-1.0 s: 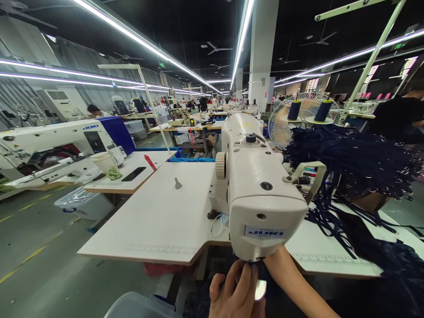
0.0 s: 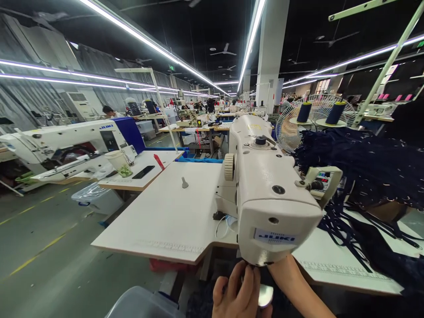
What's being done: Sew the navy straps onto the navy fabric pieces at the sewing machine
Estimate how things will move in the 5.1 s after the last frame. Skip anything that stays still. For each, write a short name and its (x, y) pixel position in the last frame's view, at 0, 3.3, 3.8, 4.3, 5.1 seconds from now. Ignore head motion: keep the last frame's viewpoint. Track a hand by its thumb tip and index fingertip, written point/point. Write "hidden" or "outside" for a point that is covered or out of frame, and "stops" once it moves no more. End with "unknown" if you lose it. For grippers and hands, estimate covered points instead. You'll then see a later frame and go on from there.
navy fabric piece: (235, 290) outside (263, 304) (265, 298) (265, 296)
left hand: (269, 297)/(259, 270) (244, 292)/(238, 302) (265, 315)/(264, 286) (264, 291)/(261, 272) (264, 285)/(260, 270)
right hand: (260, 246)/(252, 237) (274, 316)/(256, 304) (269, 280)/(258, 275) (269, 258)/(270, 260) (269, 256)/(264, 257)

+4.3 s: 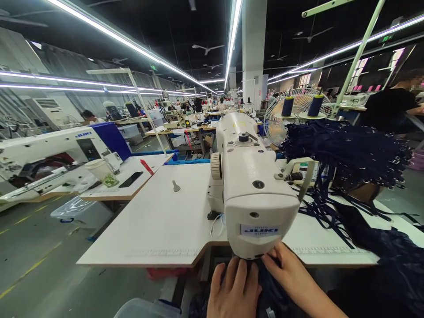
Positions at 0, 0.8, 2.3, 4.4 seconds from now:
navy fabric piece: (260, 290) (260, 288) (245, 283) hidden
left hand: (257, 284)/(255, 266) (258, 278)/(254, 264) (257, 292)/(260, 273) unknown

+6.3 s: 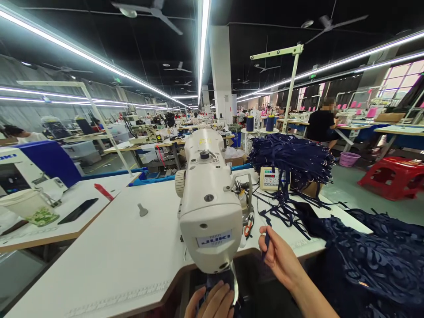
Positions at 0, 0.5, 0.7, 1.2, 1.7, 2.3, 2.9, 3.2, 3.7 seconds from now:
navy fabric piece: hidden hidden (224, 306) (225, 314) (229, 312) (231, 312) (225, 306) (225, 305) (220, 312)
navy strap: (267, 238) (257, 241) (251, 247) (242, 259) (245, 258) (245, 257) (235, 272) (235, 271) hidden
right hand: (266, 225)/(259, 232) (252, 240)/(245, 246) (240, 248)/(239, 248) (232, 272)/(233, 269) (233, 271)/(232, 270) (233, 271)/(232, 269) (231, 270)/(228, 265) (230, 270)/(227, 258) (222, 249)/(217, 244)

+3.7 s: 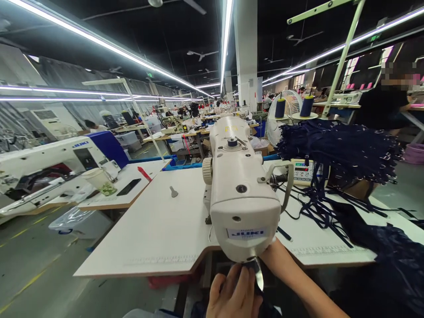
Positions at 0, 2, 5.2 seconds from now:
navy fabric piece: (245, 296) (239, 287) (256, 295)
left hand: (254, 292)/(254, 272) (250, 288)/(255, 274) (255, 306)/(257, 280)
right hand: (246, 238)/(241, 232) (245, 243)/(238, 237) (259, 274)/(252, 272)

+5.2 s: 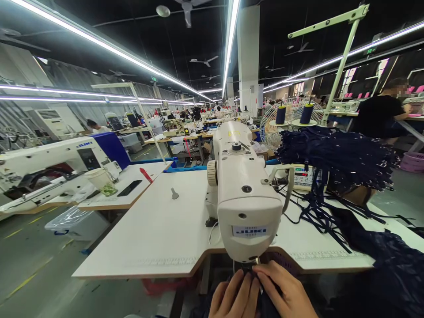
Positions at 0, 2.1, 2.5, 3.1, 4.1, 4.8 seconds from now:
navy fabric piece: (257, 295) hidden (237, 284) (248, 286) stops

